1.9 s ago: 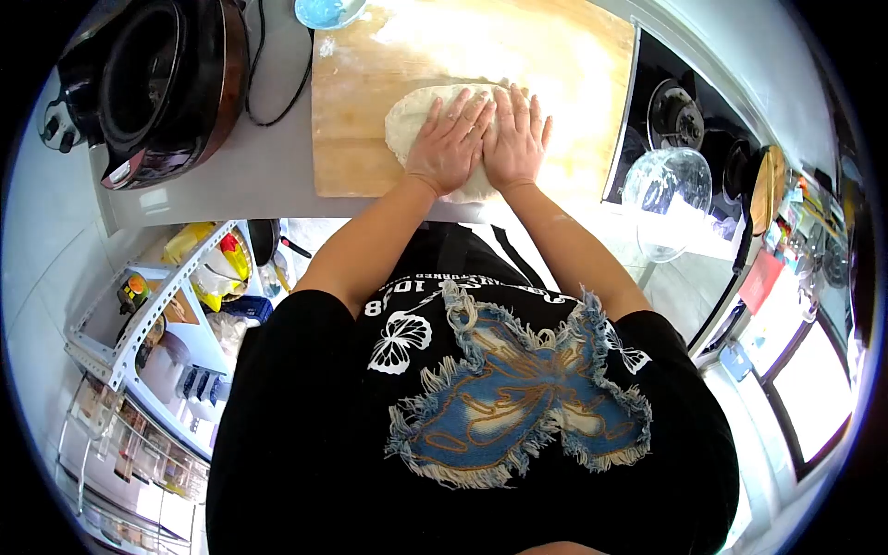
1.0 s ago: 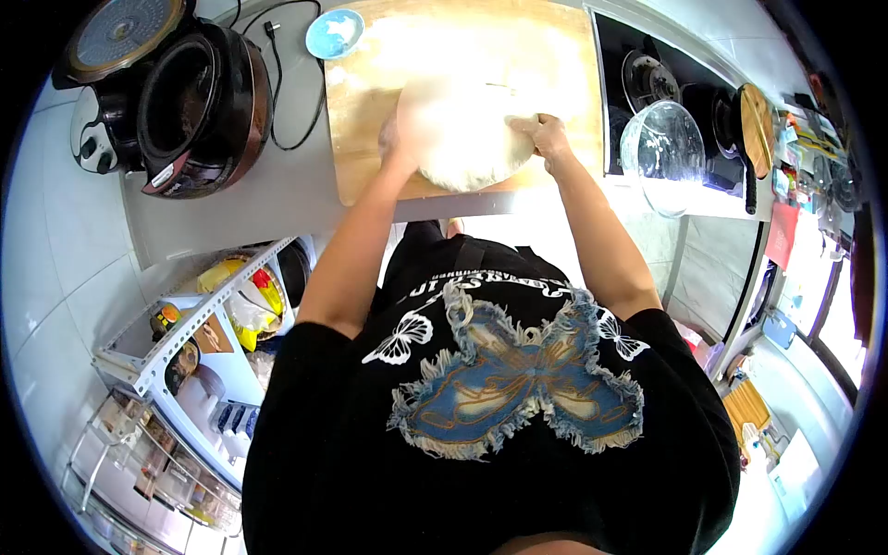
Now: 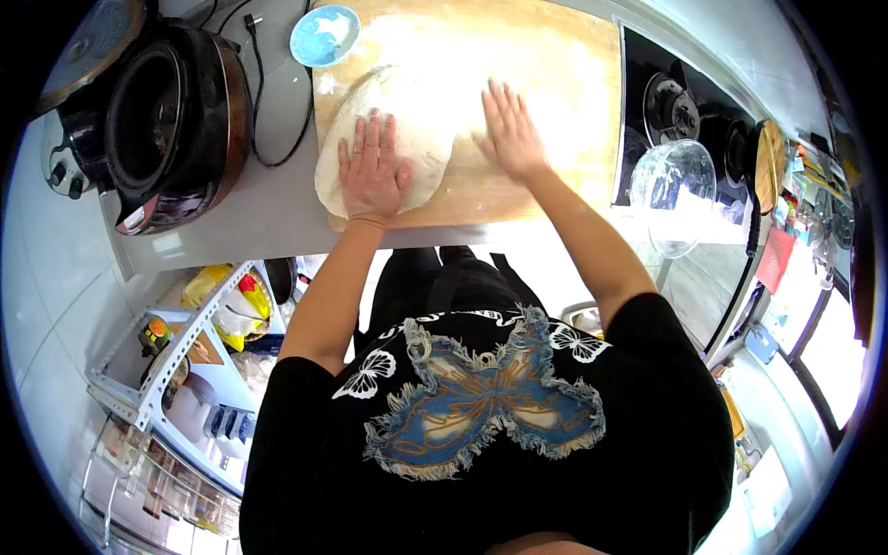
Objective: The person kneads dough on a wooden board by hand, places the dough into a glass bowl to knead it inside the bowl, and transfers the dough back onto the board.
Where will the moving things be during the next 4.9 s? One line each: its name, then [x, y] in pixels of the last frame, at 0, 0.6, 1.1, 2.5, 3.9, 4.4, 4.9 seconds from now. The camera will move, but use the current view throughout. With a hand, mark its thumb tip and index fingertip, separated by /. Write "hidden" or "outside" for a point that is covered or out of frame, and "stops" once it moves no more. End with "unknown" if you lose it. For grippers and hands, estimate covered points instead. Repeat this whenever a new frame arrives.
white dough: [384, 140] [385, 142] [377, 144] [479, 124] [426, 105] [405, 107] [415, 105]
left hand: [407, 158]/[389, 119] [404, 158]/[392, 117] [395, 158]/[380, 121] [507, 108]/[513, 73] [398, 93]/[375, 61] [423, 100]/[422, 60] [370, 100]/[323, 94]
right hand: [474, 131]/[485, 88] [490, 95]/[509, 56] [499, 127]/[491, 96] [515, 100]/[524, 69] [454, 80]/[474, 43] [426, 70]/[429, 44] [454, 88]/[485, 74]

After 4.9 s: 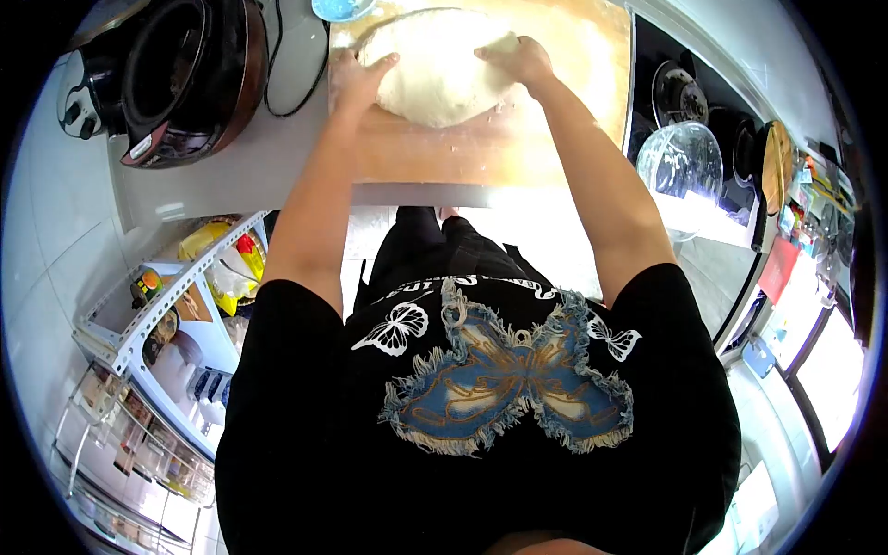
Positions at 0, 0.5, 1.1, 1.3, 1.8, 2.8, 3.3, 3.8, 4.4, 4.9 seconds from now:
white dough: [438, 67] [471, 126] [450, 125] [452, 124] [475, 124] [478, 67] [482, 60] [490, 58] [499, 60] [496, 62]
left hand: [395, 57]/[347, 50] [427, 111]/[400, 98] [489, 113]/[488, 78] [488, 108]/[487, 73] [447, 113]/[411, 87] [524, 67]/[512, 25] [536, 75]/[534, 50] [521, 83]/[535, 80] [476, 50]/[490, 28] [467, 41]/[437, 28]
right hand: [478, 52]/[509, 46] [521, 127]/[541, 107] [490, 87]/[486, 68] [491, 86]/[489, 67] [506, 102]/[529, 91] [521, 26]/[523, 14] [513, 44]/[521, 44] [529, 58]/[529, 50] [526, 71]/[542, 62] [561, 63]/[574, 48]

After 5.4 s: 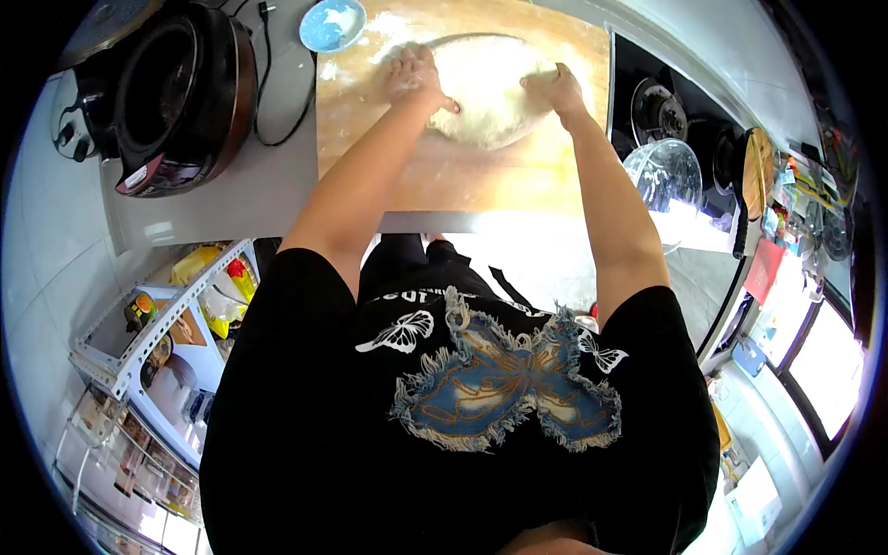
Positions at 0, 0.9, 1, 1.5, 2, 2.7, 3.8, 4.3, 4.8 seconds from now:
white dough: [486, 90] [467, 104] [466, 104] [452, 99] [469, 100] [445, 117] [436, 112] [434, 87] [448, 105]
left hand: [457, 111]/[418, 47] [401, 111]/[417, 102] [412, 118]/[422, 111] [483, 70]/[473, 91] [484, 48]/[466, 38] [440, 136]/[420, 92] [447, 141]/[401, 104] [439, 86]/[398, 61] [479, 142]/[427, 105]
right hand: [521, 78]/[552, 68] [528, 145]/[512, 143] [520, 149]/[514, 146] [469, 110]/[469, 104] [524, 74]/[531, 72] [456, 89]/[457, 81] [435, 94]/[433, 84] [418, 19]/[414, 30] [449, 94]/[438, 74]

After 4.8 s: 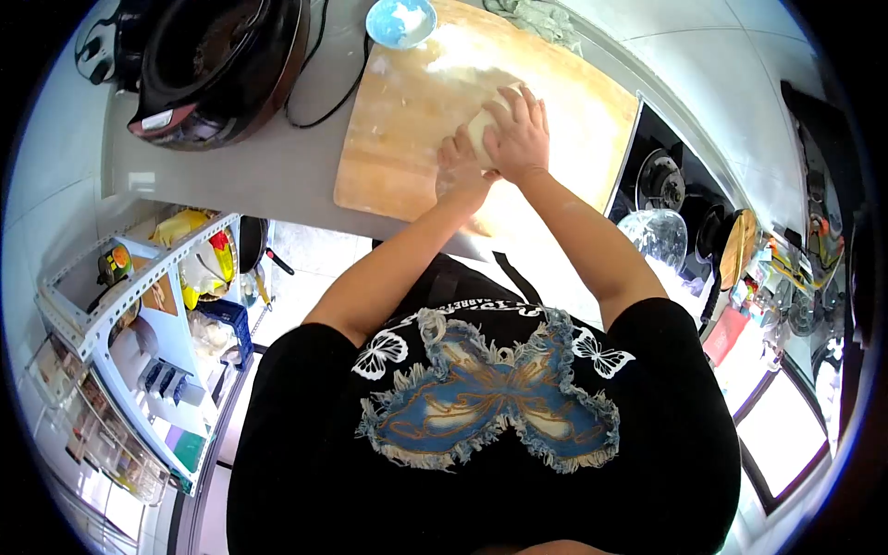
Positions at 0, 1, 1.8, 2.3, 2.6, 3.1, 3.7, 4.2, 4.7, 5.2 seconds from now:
white dough: [486, 136] [514, 148] [502, 86] [518, 100] [519, 85] [513, 97] [504, 165] [498, 102] [526, 125] [492, 112]
left hand: [503, 177]/[464, 129] [534, 188]/[501, 142] [504, 112]/[482, 83] [518, 130]/[489, 82] [520, 83]/[480, 59] [501, 82]/[470, 53] [497, 187]/[495, 133] [484, 89]/[463, 61] [531, 153]/[520, 104] [491, 138]/[461, 91]
right hand: [491, 126]/[486, 105] [520, 121]/[514, 110] [486, 41]/[500, 47] [535, 81]/[533, 72] [521, 38]/[529, 32] [546, 94]/[565, 88] [519, 156]/[527, 145] [511, 59]/[518, 60] [519, 84]/[518, 88] [508, 90]/[508, 85]

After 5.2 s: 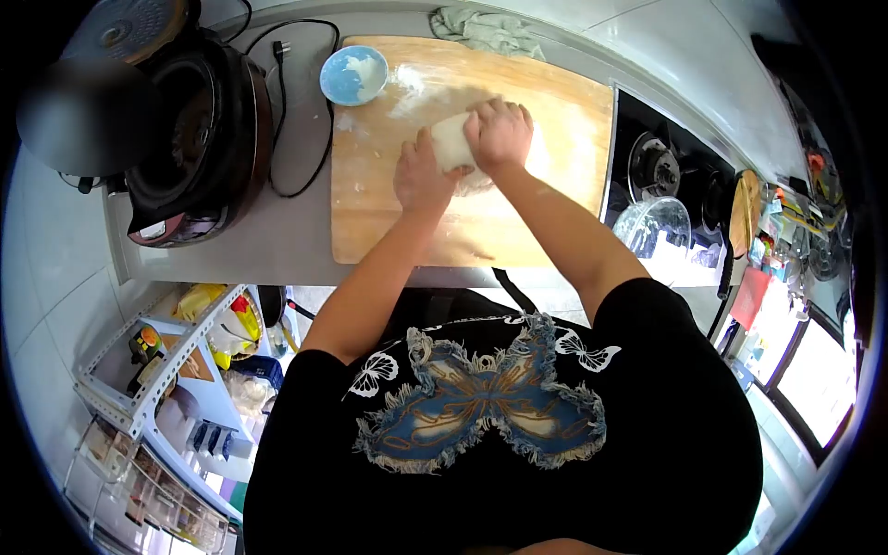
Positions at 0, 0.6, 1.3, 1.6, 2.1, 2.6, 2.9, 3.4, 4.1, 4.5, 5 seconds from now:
white dough: [462, 146] [475, 124] [490, 230] [461, 174] [486, 142] [472, 164] [468, 137] [497, 191] [469, 148] [521, 223] [469, 237]
left hand: [467, 171]/[427, 131] [450, 129]/[412, 113] [510, 258]/[489, 212] [464, 193]/[444, 149] [489, 154]/[467, 129] [489, 191]/[439, 158] [469, 125]/[421, 109] [509, 221]/[465, 176] [476, 155]/[450, 121] [488, 250]/[485, 200] [422, 251]/[447, 221]
right hand: [473, 120]/[473, 114] [536, 88]/[521, 84] [506, 209]/[504, 195] [472, 146]/[473, 134] [479, 89]/[478, 91] [479, 138]/[481, 124] [466, 74]/[472, 70] [504, 179]/[503, 159] [459, 107]/[464, 97] [565, 217]/[576, 204] [507, 263]/[519, 228]

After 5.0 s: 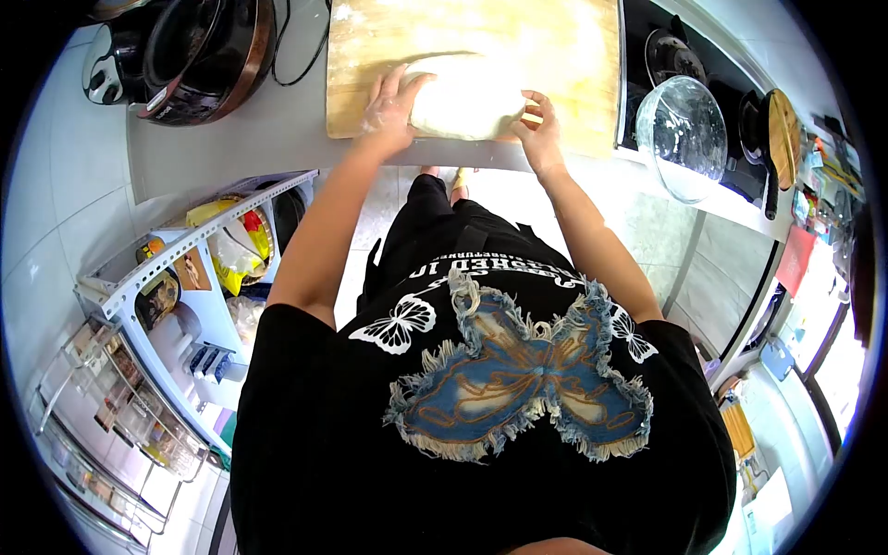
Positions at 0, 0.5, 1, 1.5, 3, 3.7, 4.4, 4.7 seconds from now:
white dough: [465, 96] [439, 89] [440, 88] [459, 93] [401, 50] [490, 56] [481, 55] [493, 60]
left hand: [415, 113]/[438, 75] [501, 135]/[514, 101] [504, 123]/[515, 91] [443, 81]/[396, 61] [363, 36]/[351, 24] [463, 49]/[455, 18] [508, 69]/[521, 35] [442, 36]/[445, 42]
right hand: [511, 125]/[523, 92] [458, 84]/[452, 57] [458, 74]/[458, 45] [487, 87]/[527, 86] [432, 23]/[458, 40] [535, 57]/[558, 36] [519, 48]/[535, 25] [558, 47]/[562, 58]

